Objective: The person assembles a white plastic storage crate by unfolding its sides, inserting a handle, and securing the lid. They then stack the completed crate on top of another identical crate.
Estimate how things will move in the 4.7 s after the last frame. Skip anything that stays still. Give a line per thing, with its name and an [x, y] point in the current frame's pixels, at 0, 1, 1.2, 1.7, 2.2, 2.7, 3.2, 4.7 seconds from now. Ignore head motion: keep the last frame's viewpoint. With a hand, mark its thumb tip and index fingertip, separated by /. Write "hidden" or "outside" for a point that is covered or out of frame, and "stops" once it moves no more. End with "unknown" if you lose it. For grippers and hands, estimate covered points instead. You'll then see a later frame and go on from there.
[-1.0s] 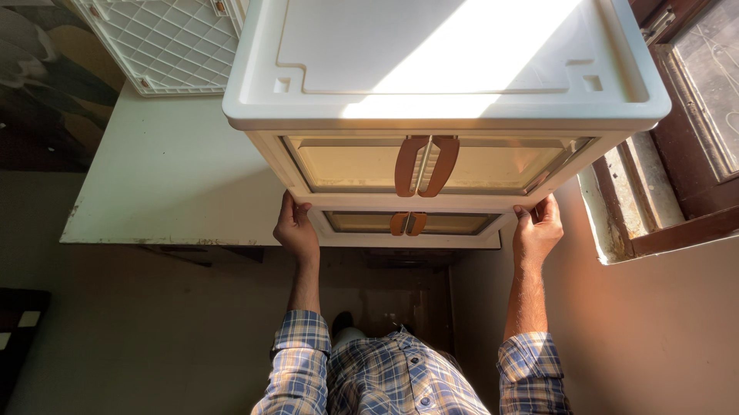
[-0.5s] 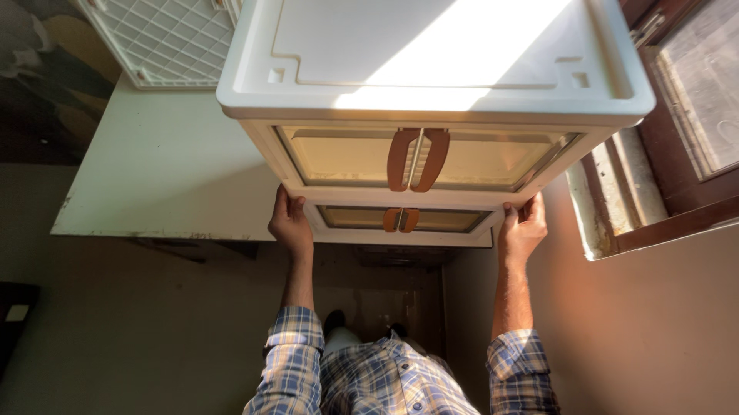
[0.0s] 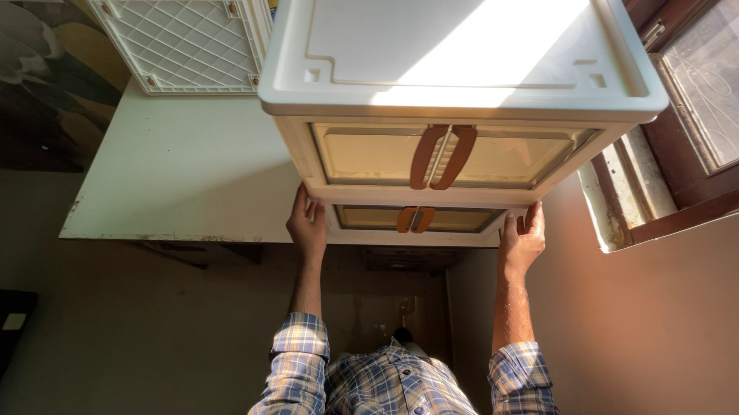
white plastic crate with brown handles: [460, 86] [351, 137] [351, 137] [351, 137] [351, 137] [351, 137] [351, 137] hidden
white plastic crate with brown handles: [416, 222] [374, 189] stops
left hand: [319, 201]/[305, 182] [152, 288]/[150, 268] [113, 306]/[111, 286] [59, 308]/[52, 293] [48, 240]/[44, 227] [63, 186]/[49, 169] [77, 132]/[74, 115] [139, 25]/[140, 12]
right hand: [512, 214]/[540, 198] [294, 266]/[304, 246] [252, 265]/[258, 245] [182, 238]/[183, 222] [159, 177]/[161, 165] [168, 143]/[172, 132] [161, 112]/[175, 109] [178, 12]/[192, 14]

